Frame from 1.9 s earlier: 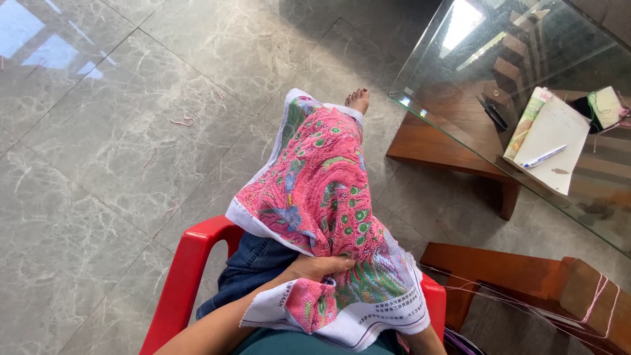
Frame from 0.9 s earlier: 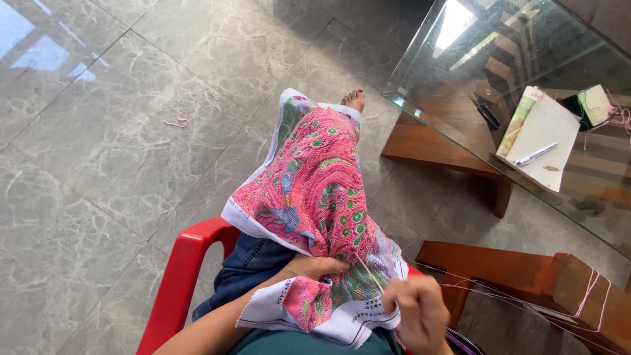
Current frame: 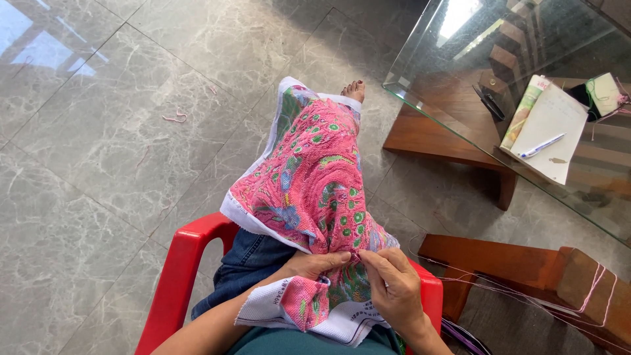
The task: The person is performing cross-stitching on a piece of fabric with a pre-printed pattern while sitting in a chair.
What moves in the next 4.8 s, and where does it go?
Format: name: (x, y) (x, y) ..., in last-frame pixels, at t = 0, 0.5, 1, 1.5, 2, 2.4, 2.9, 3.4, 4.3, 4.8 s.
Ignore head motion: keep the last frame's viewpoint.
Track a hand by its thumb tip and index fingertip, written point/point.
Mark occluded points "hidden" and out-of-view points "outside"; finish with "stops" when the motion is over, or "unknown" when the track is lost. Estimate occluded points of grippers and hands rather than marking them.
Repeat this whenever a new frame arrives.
pink patterned cross-stitch fabric: (321, 202) (322, 202) (323, 202) (323, 202) (323, 202) (322, 202) (323, 203) (322, 204) (304, 200) (298, 181)
needle with pink thread: (358, 254) (358, 254) (358, 254) (357, 252) (355, 252) (353, 252) (353, 253) (358, 259) (350, 236) (336, 184)
left hand: (338, 270)/(350, 256) (348, 260)/(355, 249) (350, 258)/(358, 249) (352, 251)/(355, 240) (349, 251)/(359, 248) (349, 253)/(359, 250) (348, 254)/(358, 252) (353, 264)/(364, 256) (338, 257)/(346, 242) (310, 223)/(313, 217)
right hand: (365, 261)/(361, 249) (366, 258)/(361, 250) (366, 258)/(361, 250) (363, 256)/(361, 254) (359, 256)/(356, 256) (358, 255)/(356, 256) (358, 254)/(357, 257) (364, 258)/(363, 262) (361, 203)/(360, 209) (359, 152)/(353, 150)

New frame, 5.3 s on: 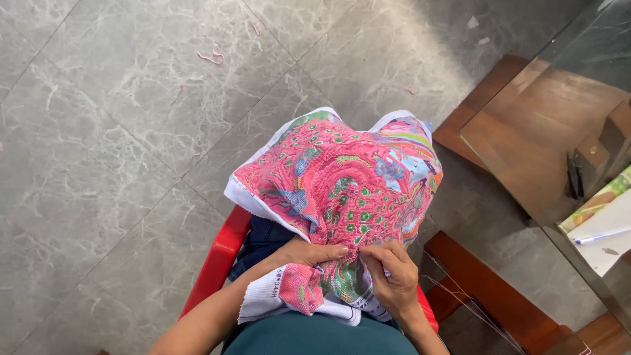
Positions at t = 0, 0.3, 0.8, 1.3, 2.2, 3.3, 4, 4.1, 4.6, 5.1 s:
pink patterned cross-stitch fabric: (337, 202) (340, 202) (342, 202) (344, 205) (343, 208) (342, 214) (343, 217) (345, 218) (342, 213) (342, 212)
needle with pink thread: (359, 246) (360, 245) (362, 248) (360, 252) (363, 255) (359, 273) (379, 314) (380, 293) (368, 271) (367, 271)
left hand: (348, 250)/(345, 247) (351, 249)/(346, 243) (352, 250)/(350, 232) (350, 257)/(355, 254) (348, 264)/(353, 258) (358, 281)/(356, 265) (355, 279)/(357, 271) (357, 279)/(359, 267) (350, 277)/(352, 270) (351, 275)/(355, 256)
right hand: (363, 255)/(361, 249) (366, 254)/(363, 249) (367, 253)/(363, 249) (365, 254)/(364, 260) (364, 260)/(364, 264) (369, 270)/(363, 267) (401, 338)/(393, 340) (397, 312)/(389, 310) (375, 278)/(371, 270) (379, 275)/(372, 271)

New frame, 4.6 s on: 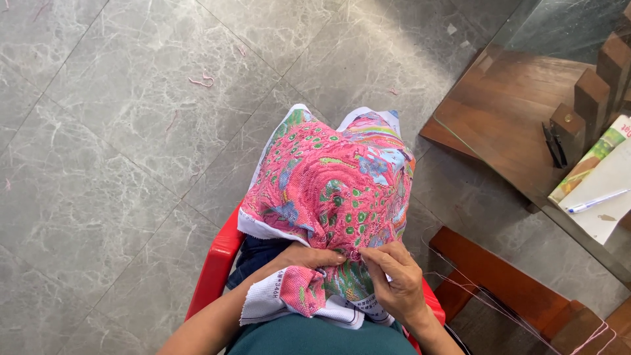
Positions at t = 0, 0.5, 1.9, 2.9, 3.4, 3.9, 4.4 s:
left hand: (343, 262)/(346, 256) (344, 260)/(348, 243) (349, 265)/(348, 254) stops

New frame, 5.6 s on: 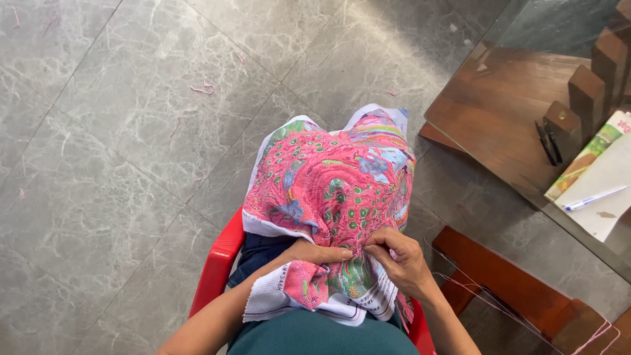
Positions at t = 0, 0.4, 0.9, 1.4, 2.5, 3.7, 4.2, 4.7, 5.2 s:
needle with pink thread: (362, 249) (359, 255) (364, 280) (363, 262) (359, 256) (357, 255) (345, 262) (362, 282) (376, 258)
left hand: (351, 255)/(356, 242) (354, 264)/(360, 250) (338, 271)/(351, 259) (334, 270)/(350, 260) (342, 262)/(351, 253) (340, 264)/(350, 255) (343, 273)/(350, 266) (347, 264)/(352, 261) (340, 267)/(349, 257)
right hand: (367, 247)/(365, 251) (363, 256)/(362, 249) (379, 309)/(375, 310) (375, 265)/(369, 260) (365, 256)/(364, 253) (365, 251)/(362, 247) (351, 270)/(348, 269) (370, 315)/(366, 318) (402, 256)/(394, 253)

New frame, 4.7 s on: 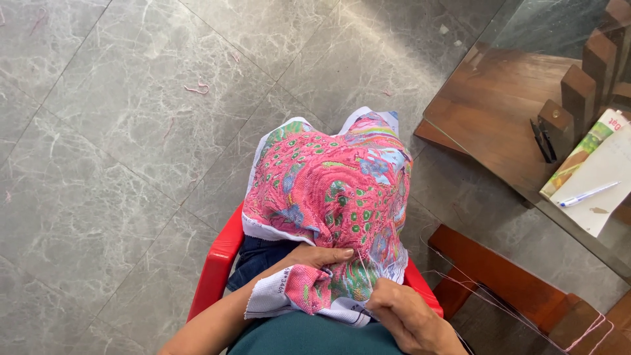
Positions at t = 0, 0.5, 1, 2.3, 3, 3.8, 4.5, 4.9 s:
needle with pink thread: (367, 273) (379, 249) (367, 245) (372, 263) (361, 247) (361, 246) (359, 245) (355, 248)
left hand: (349, 257)/(353, 254) (341, 261)/(350, 252) (340, 262)/(349, 252) (330, 272)/(348, 257) (345, 259)/(354, 249) (348, 256)/(354, 246) (346, 254)/(352, 248) (351, 262)/(357, 254)
right hand: (375, 306)/(371, 310) (406, 247)/(398, 245) (374, 255)/(369, 245) (374, 290)/(367, 294) (369, 254)/(365, 243) (370, 247)/(363, 244) (363, 244)/(363, 246) (367, 246)/(360, 242)

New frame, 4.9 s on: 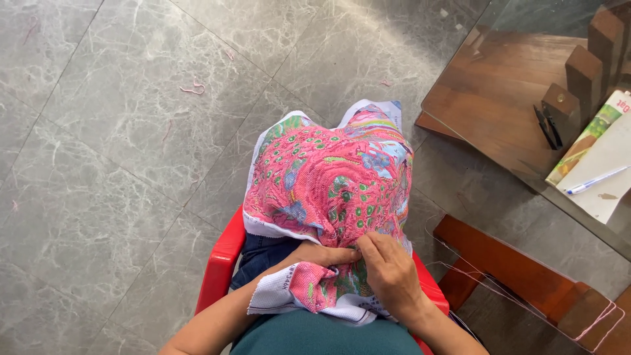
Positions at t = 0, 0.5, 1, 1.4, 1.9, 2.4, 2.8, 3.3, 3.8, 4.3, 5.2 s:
pink patterned cross-stitch fabric: (332, 199) (331, 201) (333, 200) (335, 204) (354, 206) (350, 206) (345, 205) (351, 207) (349, 206) (338, 200) (326, 197)
needle with pink thread: (356, 246) (364, 277) (388, 276) (384, 261) (392, 259) (391, 256) (391, 255) (392, 255) (388, 254) (380, 249) (370, 243)
left hand: (353, 259)/(359, 251) (353, 254)/(359, 251) (354, 254)/(360, 249) (354, 261)/(363, 249) (379, 254)/(383, 255) (372, 256)/(378, 254) (366, 258)/(373, 254) (376, 252)/(382, 254) (376, 250)/(381, 251) (358, 248)/(362, 243) (338, 253)/(345, 249)
right hand: (368, 243)/(360, 240) (369, 319)/(367, 323) (422, 299)/(416, 300) (399, 272)/(392, 269) (394, 266)/(395, 259) (395, 262)/(395, 256) (397, 262)/(394, 257) (397, 261)/(395, 255) (389, 262)/(392, 256) (376, 255)/(388, 246) (380, 235)/(371, 233)

